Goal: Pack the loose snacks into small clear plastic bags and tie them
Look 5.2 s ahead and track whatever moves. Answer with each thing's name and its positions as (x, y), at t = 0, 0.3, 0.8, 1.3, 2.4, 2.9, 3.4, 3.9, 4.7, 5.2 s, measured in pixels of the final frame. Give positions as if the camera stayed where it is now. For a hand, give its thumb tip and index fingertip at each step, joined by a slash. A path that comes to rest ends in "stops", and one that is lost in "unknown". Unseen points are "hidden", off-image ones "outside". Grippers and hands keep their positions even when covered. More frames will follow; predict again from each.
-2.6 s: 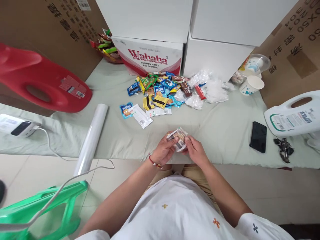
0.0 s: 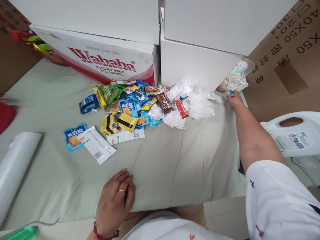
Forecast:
clear plastic bag: (174, 119) (174, 119) (171, 119) (164, 168) (164, 179) (160, 177) (183, 177) (193, 189) (175, 193) (172, 179)
left hand: (130, 184)/(134, 180) (130, 184)/(135, 181) (130, 186)/(134, 183) (153, 188)/(159, 179) (143, 196)/(146, 191) (148, 195)/(146, 181) (164, 191)/(161, 186) (151, 184)/(154, 183) (129, 192)/(124, 189) (157, 190)/(161, 176)
right hand: (227, 95)/(234, 91) (232, 95)/(232, 93) (176, 123)/(171, 121) (170, 176)/(175, 174) (182, 177)/(180, 176) (168, 190)/(168, 184) (198, 189)/(197, 188) (213, 186)/(211, 187) (202, 161)/(203, 157) (186, 139)/(186, 141)

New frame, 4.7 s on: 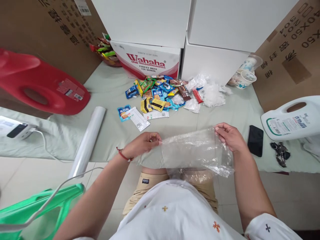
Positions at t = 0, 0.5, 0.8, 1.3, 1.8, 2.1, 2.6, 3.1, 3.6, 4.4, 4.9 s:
clear plastic bag: (193, 152) (189, 147) (184, 147) (184, 147) (184, 147) (184, 147) (184, 147) (184, 147) (183, 145) (182, 149) (181, 141)
white snack packet: (157, 115) (157, 115) (157, 115) (157, 115) (154, 113) (132, 110) (159, 117) (180, 140) (183, 138) (182, 139) (181, 140)
white snack packet: (138, 119) (138, 119) (138, 119) (138, 119) (138, 119) (138, 119) (158, 118) (179, 141) stops
left hand: (163, 142)/(159, 142) (180, 148)/(182, 140) (170, 143)/(173, 133) (171, 144)/(173, 134) (171, 145)/(173, 134) (170, 145)/(172, 136) (170, 144)/(170, 132) (159, 135)/(160, 125) (164, 125)/(167, 126) (168, 153)/(178, 148) (174, 156)/(173, 144)
right hand: (214, 128)/(214, 129) (200, 118)/(200, 121) (196, 110)/(193, 109) (161, 117)/(162, 110) (156, 117)/(159, 110) (134, 117)/(144, 110) (162, 126)/(162, 116) (185, 138)/(180, 125) (188, 120)/(187, 121) (196, 148)/(191, 149) (181, 130)/(180, 131)

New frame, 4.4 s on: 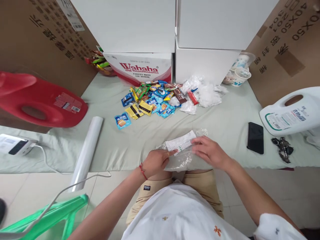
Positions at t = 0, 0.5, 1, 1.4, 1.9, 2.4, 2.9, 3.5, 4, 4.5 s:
clear plastic bag: (181, 152) (180, 144) (180, 140) (180, 139) (185, 140) (178, 140) (173, 144) (184, 141) (178, 143) (181, 145)
left hand: (167, 157)/(177, 151) (173, 160)/(171, 148) (162, 145)/(163, 150) (156, 145)/(159, 140) (178, 153)/(185, 145) (168, 152)/(174, 147) (161, 146)/(160, 149) (176, 143)/(180, 140) (180, 145)/(177, 138) (183, 153)/(177, 139)
right hand: (194, 151)/(190, 152) (179, 132)/(179, 134) (198, 137)/(197, 130) (198, 133)/(201, 130) (198, 134)/(200, 136) (176, 144)/(173, 141) (176, 152)/(173, 142) (183, 151)/(183, 134) (182, 144)/(175, 137) (184, 150)/(180, 138)

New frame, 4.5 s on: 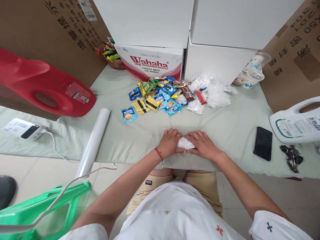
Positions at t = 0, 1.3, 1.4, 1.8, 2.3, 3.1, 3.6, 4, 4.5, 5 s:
clear plastic bag: (185, 143) (186, 146) (186, 146) (188, 140) (178, 140) (189, 143) (187, 141) (188, 139) stops
white snack packet: (185, 143) (186, 146) (186, 146) (188, 140) (178, 140) (189, 143) (187, 141) (188, 139) (190, 144) (189, 141)
white snack packet: (185, 144) (186, 147) (186, 147) (188, 141) (177, 140) (189, 143) stops
left hand: (187, 152)/(182, 137) (181, 150)/(182, 142) (181, 151)/(182, 143) (173, 136)/(178, 128) (185, 140)/(184, 132) (180, 133)/(184, 130) unknown
right hand: (188, 149)/(185, 136) (188, 143)/(185, 136) (185, 152)/(182, 138) (192, 146)/(187, 140) (187, 144)/(184, 146) (190, 143)/(189, 143) (188, 145)/(185, 144) (194, 147)/(190, 140) (208, 144)/(207, 138) (216, 143)/(216, 143)

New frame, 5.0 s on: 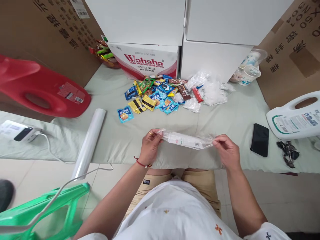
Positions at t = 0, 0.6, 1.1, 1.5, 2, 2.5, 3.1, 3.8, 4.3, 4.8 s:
clear plastic bag: (186, 140) (188, 145) (190, 157) (186, 160) (181, 165) (162, 170) (152, 173) (165, 170) (223, 197) (222, 174)
white snack packet: (185, 140) (188, 144) (190, 144) (183, 144) (183, 136) (198, 130) stops
white snack packet: (185, 141) (187, 145) (188, 145) (182, 145) (183, 137) (194, 133) stops
clear plastic bag: (193, 105) (193, 105) (193, 105) (193, 105) (193, 105) (193, 105) (193, 105) (177, 132) (169, 138) (166, 150)
left hand: (163, 133)/(161, 132) (177, 135)/(178, 131) (161, 174)/(168, 176) (160, 180)/(170, 182) (155, 174)/(159, 178) (135, 176)/(137, 177) (152, 144)/(152, 147) (171, 137)/(173, 138) (172, 142)/(173, 142) (166, 155)/(164, 155)
right hand: (212, 141)/(212, 141) (200, 142)/(198, 138) (222, 159)/(216, 158) (187, 152)/(183, 144) (191, 136)/(190, 133) (177, 175)/(173, 145) (193, 117)/(189, 113) (185, 129)/(185, 130) (218, 182)/(215, 188) (217, 164)/(216, 162)

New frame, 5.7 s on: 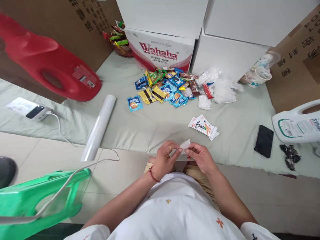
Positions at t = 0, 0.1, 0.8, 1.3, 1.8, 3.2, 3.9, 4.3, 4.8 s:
clear plastic bag: (184, 146) (182, 148) (185, 143) (180, 140) (180, 140) (180, 139) (180, 142) (175, 148) (172, 149)
left hand: (181, 148)/(180, 152) (176, 143)/(175, 148) (179, 136)/(176, 140) (167, 129)/(163, 132) (166, 129)/(164, 133) (164, 147)/(160, 143) (157, 150)/(152, 150) (148, 159)/(148, 156) (162, 132)/(155, 145)
right hand: (187, 150)/(187, 151) (192, 148)/(192, 149) (192, 143)/(196, 136) (207, 151)/(202, 156) (189, 146)/(184, 147) (195, 156)/(202, 141) (203, 132)/(199, 132) (203, 145)/(206, 130) (193, 149)/(194, 149)

